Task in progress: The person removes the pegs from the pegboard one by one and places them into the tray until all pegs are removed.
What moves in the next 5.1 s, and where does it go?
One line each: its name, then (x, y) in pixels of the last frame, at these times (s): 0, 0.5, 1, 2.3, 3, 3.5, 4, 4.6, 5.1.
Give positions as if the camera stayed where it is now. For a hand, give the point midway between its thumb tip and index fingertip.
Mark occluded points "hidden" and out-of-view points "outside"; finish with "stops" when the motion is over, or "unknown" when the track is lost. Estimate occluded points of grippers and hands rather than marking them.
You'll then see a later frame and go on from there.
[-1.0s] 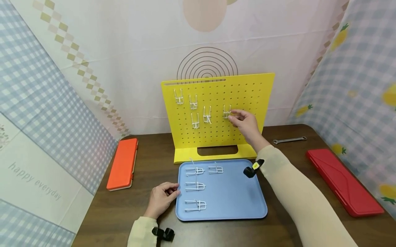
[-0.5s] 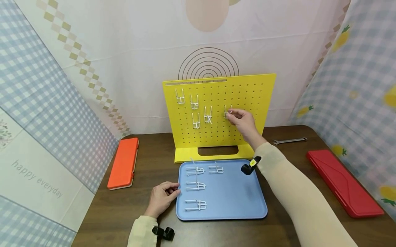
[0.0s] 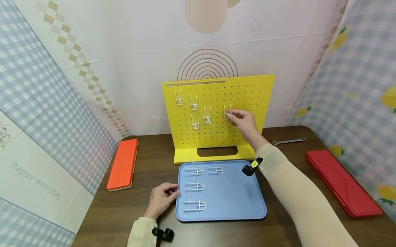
white wire peg hook: (227, 113) (234, 125) (239, 155) (217, 184) stops
right hand: (229, 113) (237, 125) (241, 149) (216, 178) (216, 179) (216, 179) (218, 172) (207, 121) (198, 108)

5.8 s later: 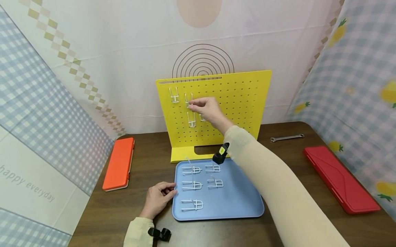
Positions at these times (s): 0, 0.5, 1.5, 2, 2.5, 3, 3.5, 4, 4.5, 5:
white wire peg hook: (189, 101) (188, 100) (218, 175) (216, 196) (215, 202) (218, 203) stops
right hand: (191, 106) (189, 104) (222, 170) (213, 191) (214, 199) (217, 200) (217, 199) (217, 198) (218, 196) (219, 162)

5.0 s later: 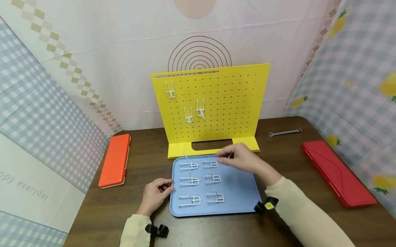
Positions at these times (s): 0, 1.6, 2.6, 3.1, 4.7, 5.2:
white wire peg hook: (200, 110) (201, 108) (238, 144) (232, 160) stops
right hand: (217, 159) (201, 117) (241, 137) (233, 151) (236, 153) (236, 151)

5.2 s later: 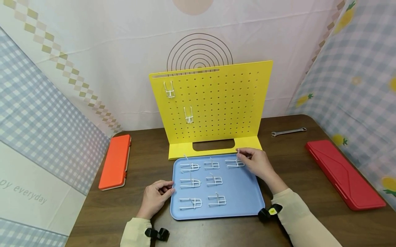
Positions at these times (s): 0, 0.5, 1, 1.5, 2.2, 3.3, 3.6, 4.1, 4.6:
white wire peg hook: (170, 91) (170, 91) (170, 91) (170, 91) (169, 91) (241, 170) (240, 174) (238, 177) (236, 179)
right hand: (238, 152) (236, 129) (195, 113) (174, 97) (169, 96) (245, 162) (242, 167) (239, 170) (238, 171)

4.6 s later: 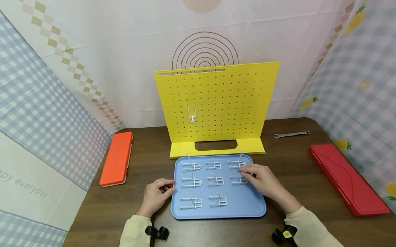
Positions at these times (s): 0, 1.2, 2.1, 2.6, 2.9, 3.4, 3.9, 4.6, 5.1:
right hand: (241, 172) (244, 169) (198, 129) (189, 122) (190, 122) stops

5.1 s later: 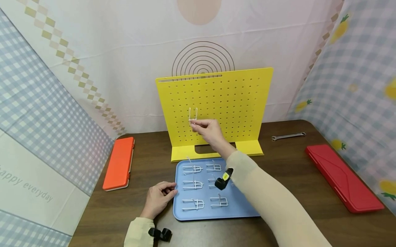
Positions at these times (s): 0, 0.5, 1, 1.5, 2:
white wire peg hook: (193, 118) (217, 145) (239, 185) (242, 195) (243, 197)
right hand: (193, 124) (222, 141) (244, 177) (245, 187) (246, 191)

